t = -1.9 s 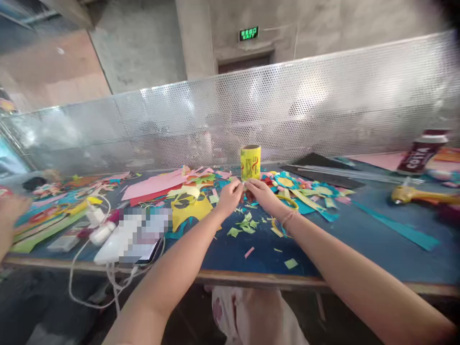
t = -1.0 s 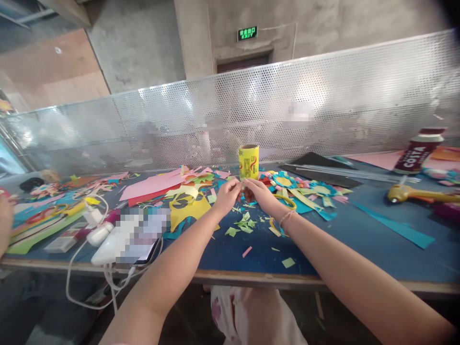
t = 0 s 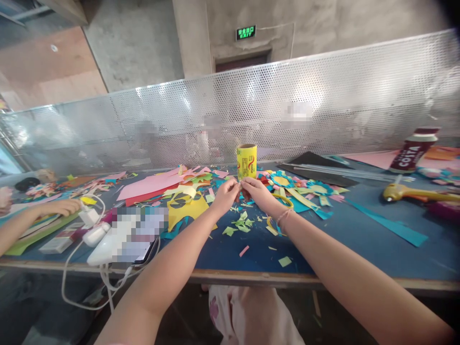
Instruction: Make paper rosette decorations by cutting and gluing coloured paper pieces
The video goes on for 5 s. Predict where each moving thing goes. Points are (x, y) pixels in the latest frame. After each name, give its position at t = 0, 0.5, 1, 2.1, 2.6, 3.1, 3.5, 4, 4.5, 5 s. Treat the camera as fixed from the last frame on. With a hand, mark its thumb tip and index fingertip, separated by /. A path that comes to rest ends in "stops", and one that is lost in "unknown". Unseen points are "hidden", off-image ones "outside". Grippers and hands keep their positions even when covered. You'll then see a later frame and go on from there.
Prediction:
small folded green paper piece: (239, 183) (239, 184) (239, 183) (239, 185) (238, 186) (239, 186) (235, 185) (232, 179) stops
left hand: (242, 183)/(237, 193) (239, 185)/(237, 192) (237, 183)/(237, 191) (238, 187)/(240, 193) (238, 189)/(240, 195) (239, 187)/(242, 194) (237, 186)/(238, 192) (235, 181)/(239, 182) (235, 181)/(240, 182) (234, 179)/(239, 178)
right hand: (239, 181)/(244, 190) (239, 181)/(244, 190) (240, 185)/(242, 190) (242, 186)/(241, 186) (242, 186)/(242, 187) (243, 187)/(243, 189) (241, 190)/(240, 191) (239, 190)/(232, 180) (239, 190)/(231, 181) (237, 188)/(229, 176)

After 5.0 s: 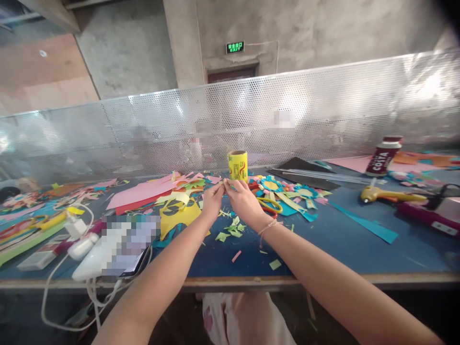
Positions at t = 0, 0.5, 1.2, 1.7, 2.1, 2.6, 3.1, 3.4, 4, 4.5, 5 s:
left hand: (225, 185)/(230, 184) (222, 181)/(225, 185) (227, 182)/(230, 189) (233, 188)/(235, 192) (234, 188)/(234, 194) (232, 191)/(231, 198) (223, 182)/(225, 186) (231, 185)/(231, 191) (240, 225)/(234, 219) (230, 230)/(232, 227) (221, 220)/(229, 220)
right hand: (228, 193)/(221, 182) (225, 197)/(219, 183) (231, 187)/(228, 185) (236, 187)/(230, 187) (236, 188)/(230, 187) (235, 193)/(233, 193) (228, 192)/(220, 187) (230, 187)/(228, 188) (243, 194)/(243, 195) (246, 220)/(244, 221) (242, 225)/(237, 224)

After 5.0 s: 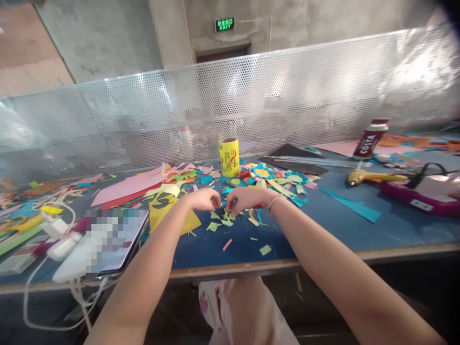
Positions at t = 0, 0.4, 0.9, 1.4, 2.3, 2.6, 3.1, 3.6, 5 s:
left hand: (213, 211)/(221, 209) (209, 198)/(215, 199) (223, 184)/(225, 189) (215, 193)/(214, 189) (207, 215)/(210, 212) (205, 219)/(209, 216) (213, 210)/(210, 209) (215, 218)/(204, 210) (220, 218)/(207, 208)
right hand: (234, 214)/(229, 213) (232, 213)/(228, 215) (224, 187)/(222, 192) (224, 194)/(220, 192) (219, 213)/(213, 208) (218, 212)/(215, 211) (220, 209)/(215, 204) (228, 212)/(226, 209) (231, 202)/(224, 206)

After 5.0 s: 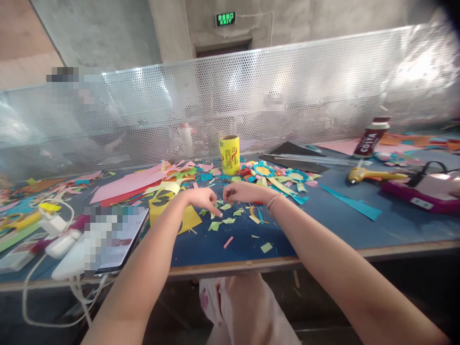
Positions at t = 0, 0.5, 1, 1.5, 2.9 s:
left hand: (221, 216)/(208, 206) (207, 183)/(207, 186) (214, 190)/(213, 191) (218, 187)/(216, 191) (225, 179)/(221, 177)
right hand: (232, 200)/(225, 203) (262, 181)/(259, 184) (227, 211)/(225, 209) (224, 198)/(223, 194) (225, 176)/(224, 177)

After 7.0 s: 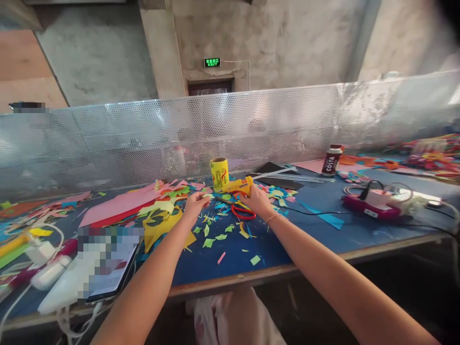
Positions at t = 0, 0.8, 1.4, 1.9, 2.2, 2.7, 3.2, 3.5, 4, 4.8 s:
yellow hot glue gun: (240, 186) (238, 188) (238, 188) (245, 185) (265, 190) (263, 197) stops
small green paper leaf: hidden hidden (230, 228) (230, 228) (230, 228) (230, 228) (230, 228) (230, 228) (228, 229) (224, 197)
left hand: (212, 196)/(208, 195) (214, 198)/(210, 196) (212, 197)/(208, 195) (209, 194)/(205, 193) (206, 192)/(201, 192) (204, 192)/(199, 192) (206, 193)/(202, 194) (206, 194)/(202, 194) (209, 196)/(206, 196) (217, 200)/(214, 197)
right hand: (240, 194)/(246, 192) (236, 196)/(243, 193) (237, 196)/(243, 193) (240, 194)/(249, 187) (264, 191)/(267, 193) (245, 194)/(243, 196) (227, 223)/(224, 222) (229, 227)/(227, 227) (230, 227)/(229, 229) (228, 200)/(227, 198)

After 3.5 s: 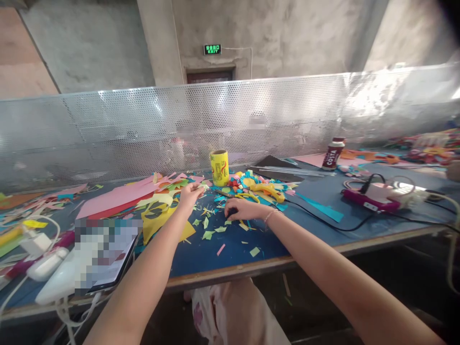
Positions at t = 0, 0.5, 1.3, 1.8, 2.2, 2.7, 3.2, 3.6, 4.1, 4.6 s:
small folded green paper piece: (202, 187) (205, 188) (215, 190) stops
small green paper leaf: (229, 221) (228, 222) (224, 190) stops
left hand: (206, 187)/(202, 186) (209, 189)/(205, 188) (217, 192)/(213, 190) stops
right hand: (228, 220)/(227, 219) (229, 219)/(228, 221) (228, 192)/(227, 190) (228, 192)/(227, 190) (232, 186)/(235, 181) (230, 187)/(227, 181) (229, 190)/(228, 186) (232, 189)/(230, 182) (231, 193)/(227, 186) (229, 191)/(230, 188)

